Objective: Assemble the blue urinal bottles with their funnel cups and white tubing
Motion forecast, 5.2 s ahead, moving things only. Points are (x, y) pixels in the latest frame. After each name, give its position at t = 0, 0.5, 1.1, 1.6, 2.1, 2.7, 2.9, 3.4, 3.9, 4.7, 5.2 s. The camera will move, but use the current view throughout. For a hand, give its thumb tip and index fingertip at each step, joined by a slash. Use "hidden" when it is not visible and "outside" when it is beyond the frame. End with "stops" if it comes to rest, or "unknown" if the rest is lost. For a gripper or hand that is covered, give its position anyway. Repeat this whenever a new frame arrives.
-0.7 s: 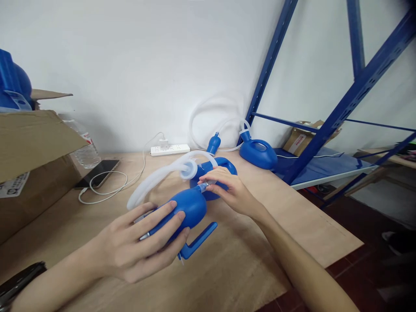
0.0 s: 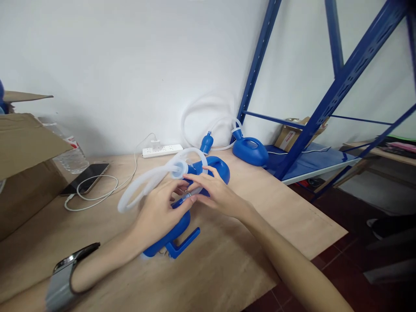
blue funnel cup with handle: (170, 230) (169, 229) (164, 230) (174, 220) (186, 214) stops
left hand: (193, 195)/(190, 188) (190, 188)/(189, 193) (186, 187)/(184, 193) (181, 182)/(179, 181) (184, 184)/(179, 183) (182, 186)/(180, 187) (181, 186)/(177, 189) (183, 186)/(179, 193) (176, 187)/(178, 192) (176, 186)/(175, 198) (176, 189)/(176, 199)
right hand: (190, 194)/(179, 178) (183, 199)/(180, 185) (187, 209)/(196, 210) (181, 188)/(171, 179) (184, 187)/(173, 184) (183, 190)/(178, 178) (183, 192)/(185, 180) (183, 193)/(186, 187) (183, 193)/(182, 184) (182, 192)/(181, 188) (183, 192)/(178, 187)

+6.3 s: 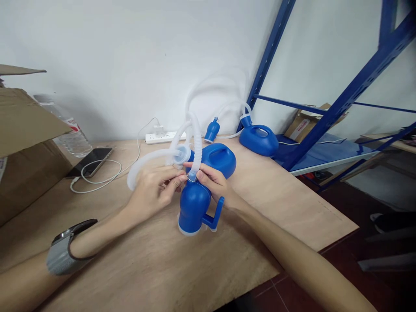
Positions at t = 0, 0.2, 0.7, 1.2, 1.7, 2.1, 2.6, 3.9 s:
blue funnel cup with handle: (194, 206) (188, 203) (187, 203) (188, 205) (184, 205) (188, 211) (184, 206) (179, 213)
left hand: (185, 175)/(187, 185) (184, 172)/(187, 180) (185, 172)/(187, 177) (183, 175)/(180, 181) (181, 172)/(182, 180) (181, 175)/(176, 187) (183, 173)/(183, 179) (196, 178)/(190, 183)
right hand: (195, 173)/(180, 163) (193, 173)/(180, 164) (191, 175)/(187, 169) (192, 174)/(189, 167) (191, 175)/(191, 170) (191, 175)/(191, 169) (191, 175)/(189, 168) (192, 174)/(192, 161)

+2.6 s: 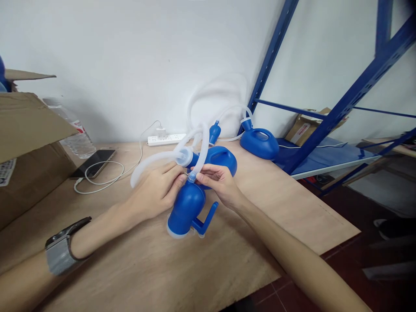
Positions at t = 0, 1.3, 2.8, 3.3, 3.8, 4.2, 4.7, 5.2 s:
blue funnel cup with handle: (186, 208) (181, 214) hidden (76, 115) (138, 153) (147, 179) (144, 182) (142, 184)
blue urinal bottle: (218, 162) (218, 162) (241, 160) (242, 160) (246, 161) (241, 160) (237, 160) (236, 162)
white corrugated tube with cap: (164, 155) (164, 155) (183, 166) (179, 168) (191, 162) (196, 160) (198, 156) (197, 156)
left hand: (185, 175)/(185, 181) (198, 180)/(192, 185) unknown
right hand: (194, 177)/(191, 170) (194, 176)/(194, 163) (229, 157)/(237, 141) (229, 155)/(238, 143) (228, 155)/(237, 143) (223, 157)/(233, 146) (221, 159)/(230, 143) (219, 160)/(227, 147)

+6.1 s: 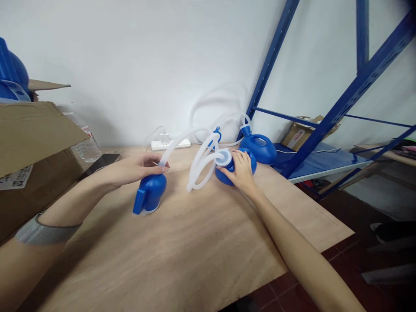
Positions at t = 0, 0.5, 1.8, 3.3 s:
blue urinal bottle: (235, 167) (230, 169) (230, 169) (217, 148)
right hand: (219, 166)/(225, 154) (213, 169)/(220, 153) (212, 170)/(217, 154) (254, 142)/(269, 133)

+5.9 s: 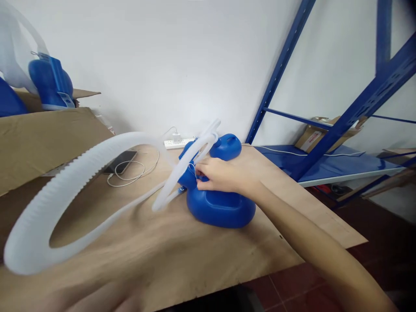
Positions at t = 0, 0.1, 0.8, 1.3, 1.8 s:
blue urinal bottle: (220, 204) (220, 206) (212, 210) (209, 211) (215, 211)
white corrugated tube with cap: (110, 149) (103, 144) (128, 160) (135, 166) (131, 167)
right hand: (197, 181)/(199, 179) (196, 181)/(199, 180) (189, 195)/(198, 192) (196, 191)/(204, 195) (199, 187)/(207, 195)

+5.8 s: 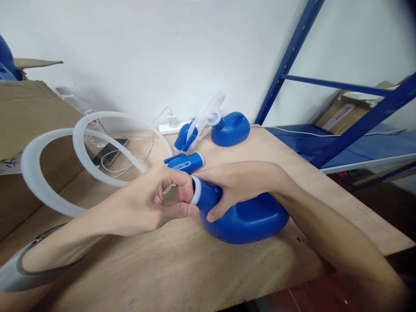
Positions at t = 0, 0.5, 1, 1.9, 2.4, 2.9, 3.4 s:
blue urinal bottle: (244, 215) (255, 238) (249, 233) (248, 233) (248, 234) (247, 233) (250, 248)
left hand: (199, 204)/(181, 209) (197, 239)/(200, 204) (192, 217)/(203, 189) (173, 228)/(185, 239) (175, 228)/(187, 224) (170, 222)/(178, 225) (189, 242)/(189, 243)

